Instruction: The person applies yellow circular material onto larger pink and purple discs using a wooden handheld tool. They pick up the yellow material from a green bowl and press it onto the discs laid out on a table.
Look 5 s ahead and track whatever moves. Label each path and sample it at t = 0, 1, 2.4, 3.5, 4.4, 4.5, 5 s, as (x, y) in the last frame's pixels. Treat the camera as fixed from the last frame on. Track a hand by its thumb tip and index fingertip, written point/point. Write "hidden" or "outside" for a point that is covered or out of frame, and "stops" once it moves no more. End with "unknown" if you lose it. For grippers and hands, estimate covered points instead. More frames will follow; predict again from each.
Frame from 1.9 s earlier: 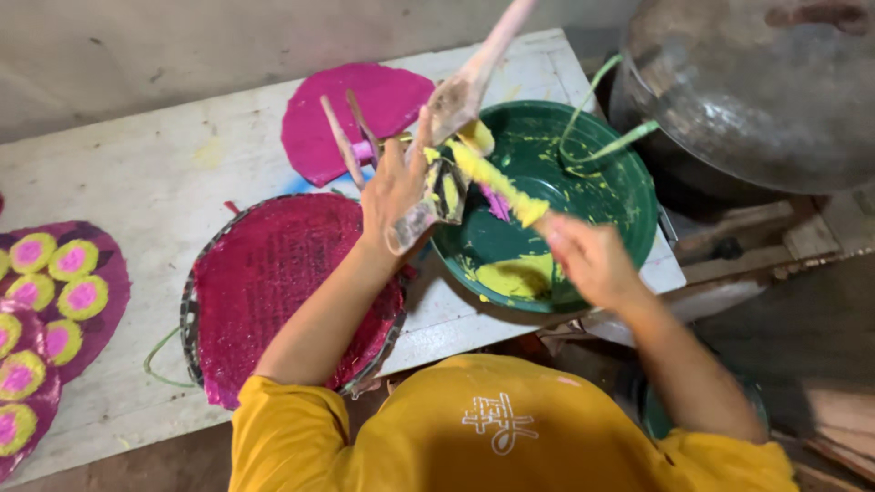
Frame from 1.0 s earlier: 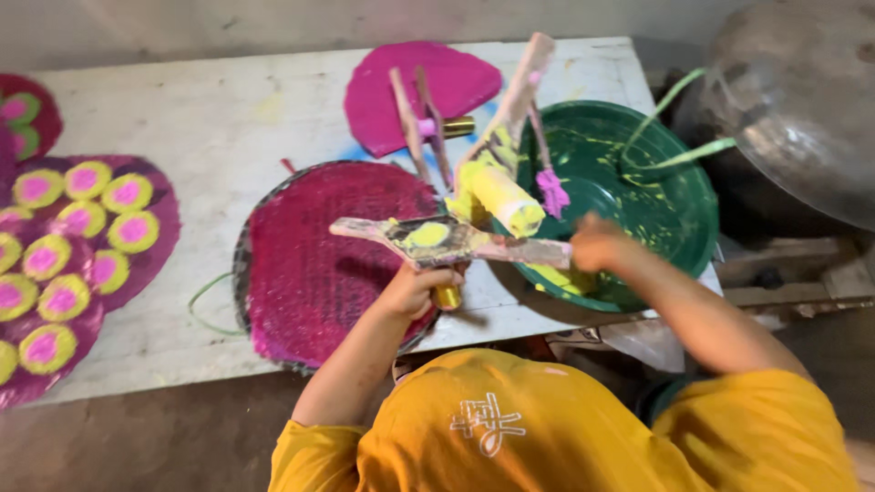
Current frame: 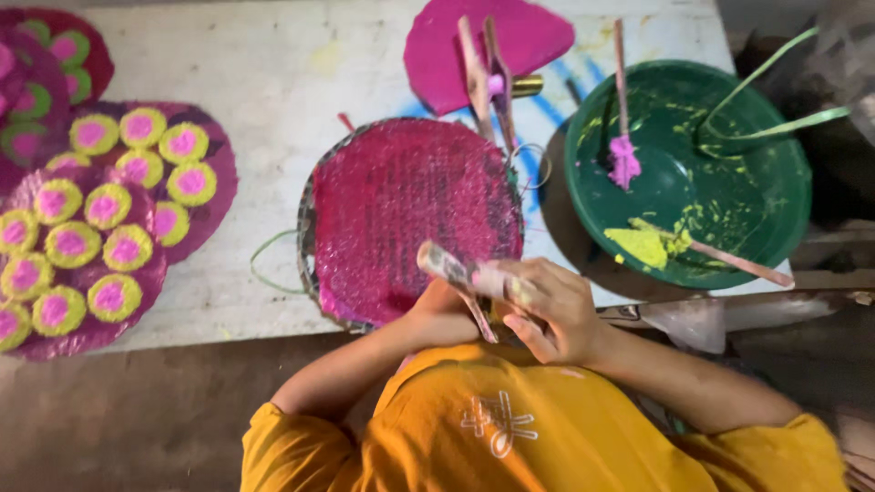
wooden press base with brass barrel for yellow dough: (461, 283) (767, 265) (337, 223) (342, 231) (470, 216) (460, 217) (354, 185)
wooden press plunger with yellow dough: (517, 288) (809, 314) (366, 206) (361, 214) (504, 222) (495, 222) (373, 165)
white plastic ring mold: (529, 167) (512, 107) (329, 241) (329, 241) (344, 195) (349, 198) (340, 202)
left hand: (504, 319)/(519, 295) (488, 96)/(483, 90) (263, 138)/(282, 142) (281, 148)/(291, 157) (357, 234)/(347, 153) (360, 231)/(349, 154) (270, 92)/(297, 115)
right hand: (509, 313)/(504, 280) (717, 343)/(728, 299) (397, 227)/(423, 284) (384, 236)/(404, 276) (512, 267)/(480, 258) (508, 264)/(475, 254) (403, 178)/(417, 231)

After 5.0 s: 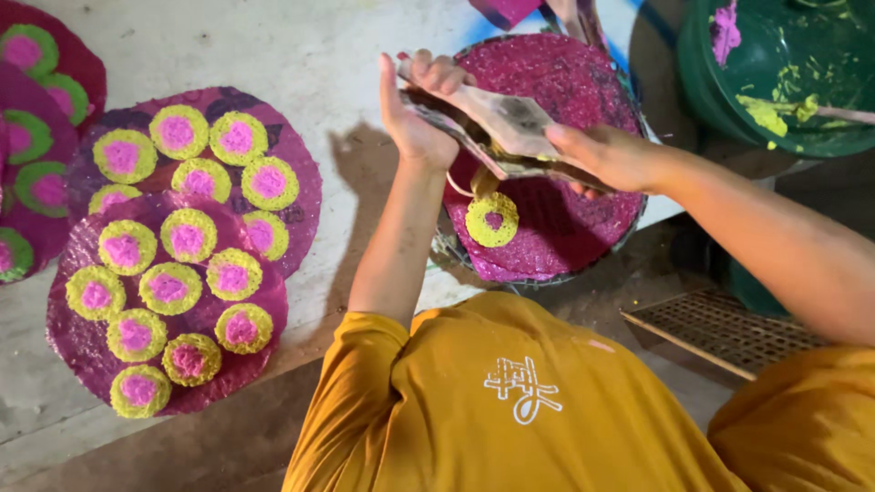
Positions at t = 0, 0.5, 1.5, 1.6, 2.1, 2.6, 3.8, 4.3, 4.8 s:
wooden press base with brass barrel for yellow dough: (499, 150) (482, 154) (650, 142) (680, 153) (696, 201) (557, 287) (691, 115) (639, 85) (641, 117)
wooden press plunger with yellow dough: (520, 123) (497, 132) (689, 137) (715, 159) (731, 202) (596, 330) (783, 25) outside (686, 27)
wooden spatula with yellow dough: (824, 112) (824, 112) (824, 112) (824, 112) (824, 112) (824, 112) (824, 112) (827, 101) (786, 131)
white plastic ring mold: (472, 172) (472, 172) (475, 173) (477, 172) (479, 116) (497, 102) stops
left hand: (375, 60)/(416, 82) (378, 88)/(404, 106) (471, 202)/(466, 118) (472, 214)/(474, 128) (497, 156)/(499, 48) (599, 305)/(604, 303) (726, 145)/(730, 129) (674, 102)/(668, 87) (668, 141)/(678, 124)
right hand: (555, 129)/(568, 184) (528, 139)/(554, 174) (736, 182)/(657, 199) (753, 207)/(664, 214) (727, 256)/(664, 252) (680, 346)/(734, 285) outside (870, 104)/(839, 98) (809, 140)/(800, 144)

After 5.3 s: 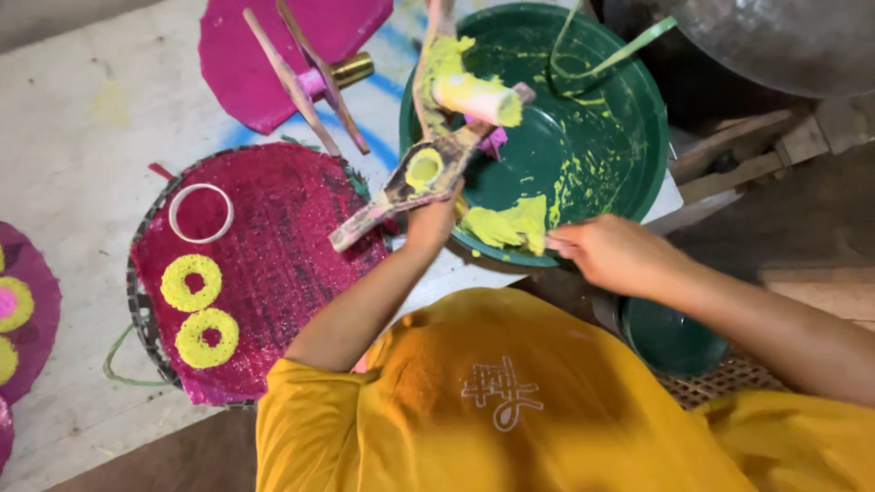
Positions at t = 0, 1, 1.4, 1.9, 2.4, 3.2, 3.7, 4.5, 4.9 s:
wooden press base with brass barrel for yellow dough: (425, 172) (182, 283) (165, 339) (122, 348) (28, 326) (119, 204) (144, 231) (233, 392) (196, 419)
wooden press plunger with yellow dough: (448, 85) (228, 186) (209, 266) (163, 265) (7, 212) (117, 123) (167, 111) (254, 450) (148, 487)
wooden spatula with yellow dough: (554, 243) (312, 300) (183, 360) (153, 347) (141, 328) (241, 307) (386, 194) (577, 221) (577, 221)
left hand: (462, 185)/(457, 169) (231, 281)/(235, 247) (202, 331)/(188, 292) (159, 332)/(132, 293) (80, 295)/outside (137, 222)/(117, 199) (195, 262)/(197, 235) (266, 429)/(276, 387) (232, 473)/(257, 427)
right hand: (562, 251)/(556, 246) (357, 344)/(324, 325) (188, 384)/(174, 368) (145, 384)/(141, 369) (140, 361)/(125, 341) (248, 337)/(239, 313) (403, 225)/(396, 202) (272, 469)/(225, 408) outside/(110, 453)

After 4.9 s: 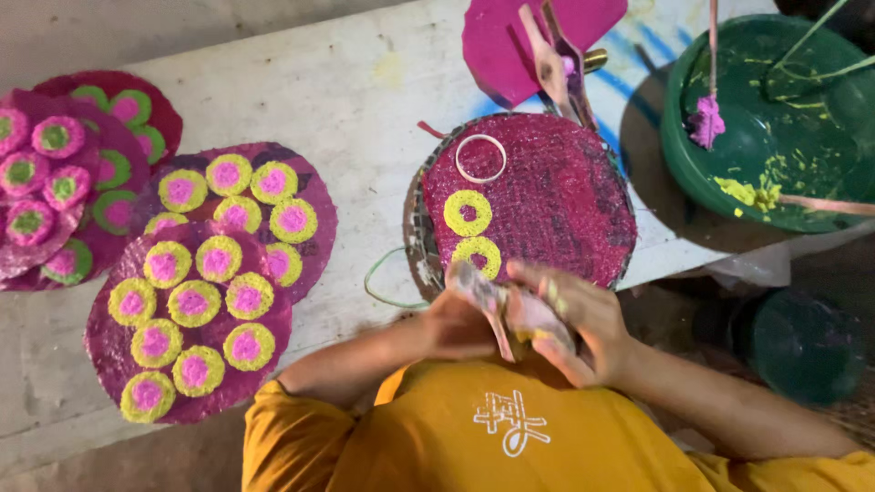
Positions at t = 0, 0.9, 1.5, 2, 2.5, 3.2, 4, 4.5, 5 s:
wooden press base with brass barrel for yellow dough: (489, 301) (620, 255) (555, 226) (443, 247) (430, 191) (429, 183) (561, 179) (558, 179) (477, 154)
wooden press plunger with yellow dough: (536, 317) (666, 288) (599, 255) (489, 225) (454, 170) (448, 169) (607, 177) (597, 176) (497, 136)
white plastic ring mold: (480, 159) (480, 159) (443, 203) (436, 206) (436, 206) (436, 206) (449, 209) (476, 168) (479, 177)
left hand: (524, 351)/(547, 315) (432, 228)/(429, 212) (444, 234)/(446, 228) (350, 138)/(424, 115) (343, 110)/(366, 118) (347, 104)/(366, 118) (448, 245)/(452, 172) (494, 170)/(481, 111) (406, 65)/(417, 83)
right hand: (536, 335)/(530, 275) (607, 339)/(608, 294) (554, 312)/(548, 273) (532, 248)/(497, 287) (484, 186)/(502, 235) (474, 184)/(491, 220) (639, 218)/(583, 226) (625, 215)/(579, 238) (518, 148)/(540, 200)

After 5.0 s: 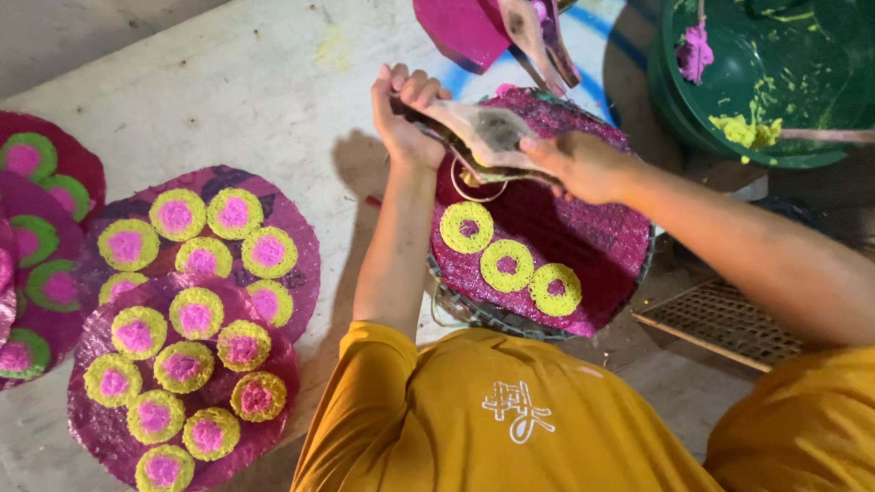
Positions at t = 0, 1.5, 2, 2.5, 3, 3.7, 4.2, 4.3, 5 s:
wooden press base with brass barrel for yellow dough: (481, 157) (523, 120) (581, 158) (646, 171) (698, 327) (741, 193) (654, 166) (656, 168) (761, 125)
wooden press plunger with yellow dough: (500, 134) (540, 103) (610, 160) (680, 167) (776, 335) (863, 153) (718, 80) (717, 78) (821, 47)
wooden spatula with yellow dough: (800, 134) (800, 134) (800, 134) (800, 134) (800, 134) (800, 134) (776, 111) (817, 95) outside
white plastic ring mold: (479, 175) (479, 175) (471, 170) (513, 148) (563, 122) stops
left hand: (379, 70)/(397, 89) (460, 144)/(435, 126) (487, 195)/(448, 137) (601, 192)/(637, 114) (703, 347)/(714, 309) (745, 216)/(766, 200) (683, 193)/(680, 181) (688, 195)/(683, 183) (781, 112)/(773, 66)
right hand: (527, 143)/(554, 191) (571, 128)/(573, 150) (643, 205)/(595, 192) (692, 226)/(663, 230) (874, 338)/(850, 283) outside (784, 112)/(779, 108) (820, 96)/(822, 91) outside

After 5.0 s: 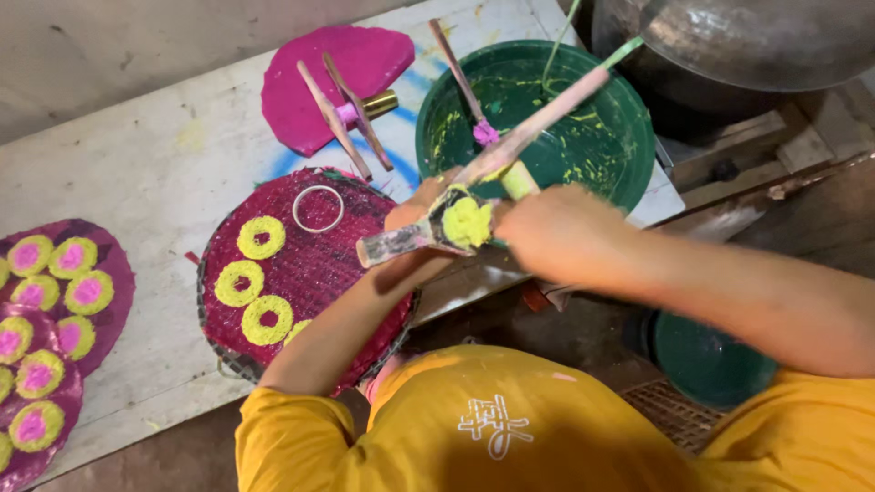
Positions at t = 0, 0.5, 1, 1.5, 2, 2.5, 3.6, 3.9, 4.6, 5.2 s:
wooden press base with brass barrel for yellow dough: (458, 223) (395, 235) (422, 242) (377, 180) (389, 158) (399, 227) (357, 266) (333, 291) (236, 338) (361, 284)
wooden press plunger with yellow dough: (495, 161) (438, 171) (459, 184) (390, 107) (395, 91) (459, 164) (404, 204) (398, 255) (183, 361) (395, 314)
wooden spatula with yellow dough: (499, 223) (503, 238) (478, 243) (462, 234) (464, 242) (550, 209) stops
round woven tray with magenta liner: (309, 280) (309, 280) (309, 280) (309, 280) (309, 280) (309, 280) (309, 280) (309, 280) (309, 280) (362, 271)
left hand: (470, 213)/(463, 174) (422, 239)/(419, 220) (435, 231)/(436, 208) (404, 161)/(359, 124) (407, 164)/(376, 135) (419, 264)/(423, 237) (378, 299)/(379, 292) (337, 334)/(355, 322) (252, 382)/(274, 359) (278, 201)/(290, 193)
right hand: (521, 241)/(528, 227) (556, 243)/(536, 228) (514, 255)/(508, 245) (480, 254)/(474, 231) (488, 260)/(479, 244) (545, 198)/(545, 180) (493, 303)/(490, 281) (442, 295)/(448, 235) (185, 387)/(167, 329) (351, 374)/(370, 328)

